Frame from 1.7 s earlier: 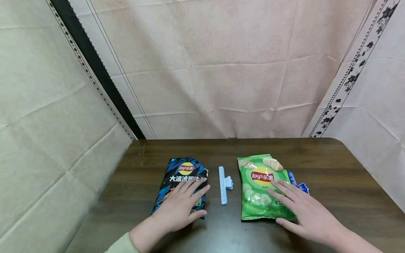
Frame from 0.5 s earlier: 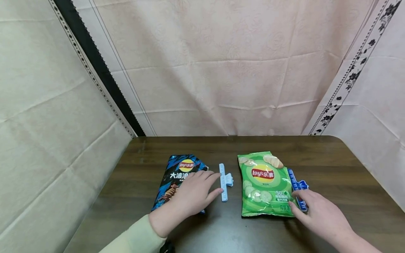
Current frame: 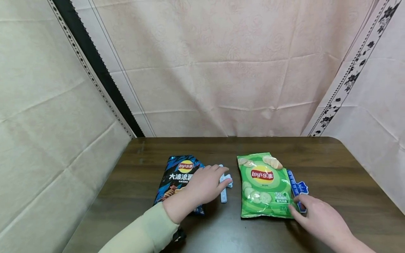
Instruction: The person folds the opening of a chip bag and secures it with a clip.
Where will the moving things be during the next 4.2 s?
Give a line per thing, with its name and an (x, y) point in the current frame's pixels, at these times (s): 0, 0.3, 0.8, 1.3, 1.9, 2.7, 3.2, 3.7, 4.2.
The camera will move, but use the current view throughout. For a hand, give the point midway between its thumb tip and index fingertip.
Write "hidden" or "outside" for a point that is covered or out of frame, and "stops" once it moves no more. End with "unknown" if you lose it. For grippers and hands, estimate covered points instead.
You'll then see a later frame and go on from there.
left hand: (228, 175) (233, 171) (237, 164) (240, 160) (242, 159) (244, 154) (246, 153) (251, 151) (257, 148)
right hand: (288, 206) (289, 208) (290, 210) (291, 212) (290, 212) (290, 213) (289, 215) (288, 218) (287, 218)

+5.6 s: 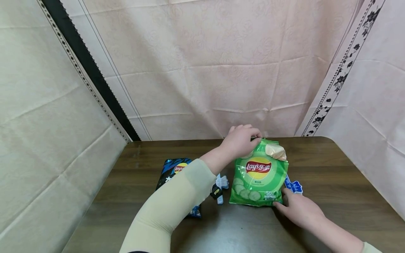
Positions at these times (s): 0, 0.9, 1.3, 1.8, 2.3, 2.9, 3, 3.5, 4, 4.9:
left hand: (260, 140) (263, 144) (265, 145) (265, 146) (264, 145) (262, 142) (263, 143) (266, 145) (271, 145) (260, 145)
right hand: (275, 198) (276, 193) (282, 185) (285, 173) stops

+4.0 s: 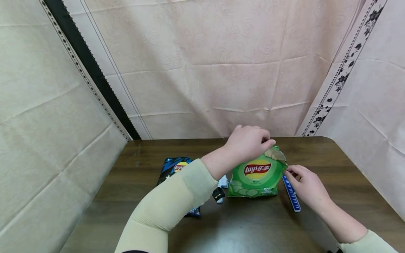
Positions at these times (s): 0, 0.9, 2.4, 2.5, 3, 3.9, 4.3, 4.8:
left hand: (271, 145) (259, 144) (260, 146) stops
right hand: (283, 172) (282, 172) (281, 171) (281, 171) (289, 172) (298, 190) (298, 190) (300, 187)

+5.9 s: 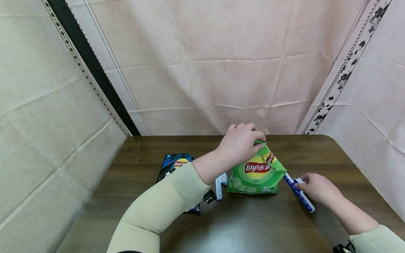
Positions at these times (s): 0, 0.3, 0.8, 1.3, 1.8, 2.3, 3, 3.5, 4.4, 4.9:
dark blue and white bag clip: (299, 190) (301, 190) (297, 176) (298, 171) (296, 169) (294, 169) (290, 171) stops
right hand: (297, 183) (297, 183) (297, 173) (301, 168) (301, 168) (300, 169) (295, 170) (295, 170) (297, 173) (295, 174)

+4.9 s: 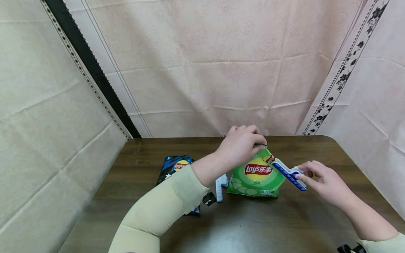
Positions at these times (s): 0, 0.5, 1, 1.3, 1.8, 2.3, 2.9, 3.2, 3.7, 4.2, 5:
dark blue and white bag clip: (290, 174) (286, 172) (283, 170) (281, 168) (279, 166) (278, 165) stops
left hand: (264, 148) (265, 147) (266, 148) (266, 148) (266, 148) (265, 147) (265, 148) (265, 148) (265, 147) (263, 148) (255, 146)
right hand: (294, 175) (291, 171) (288, 168) (286, 167) (284, 164) (282, 163) stops

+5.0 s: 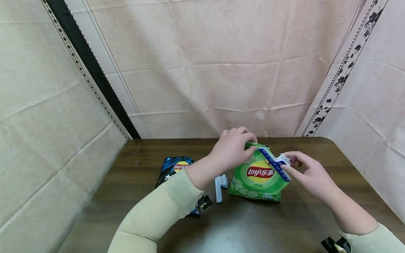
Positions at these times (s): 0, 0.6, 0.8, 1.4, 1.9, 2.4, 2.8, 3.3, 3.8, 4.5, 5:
dark blue and white bag clip: (276, 164) (276, 163) (276, 162) (276, 163) (276, 163) (276, 162) (275, 157) (268, 155) (262, 159) (259, 162) (260, 162)
left hand: (255, 146) (255, 145) (255, 146) (255, 145) (256, 145) (256, 144) (254, 139) (247, 139) (242, 148) (238, 155) (238, 152)
right hand: (281, 161) (283, 178) (279, 186) (272, 195) (272, 198) (273, 199) (279, 204) (283, 206) (285, 206) (287, 202) (286, 201)

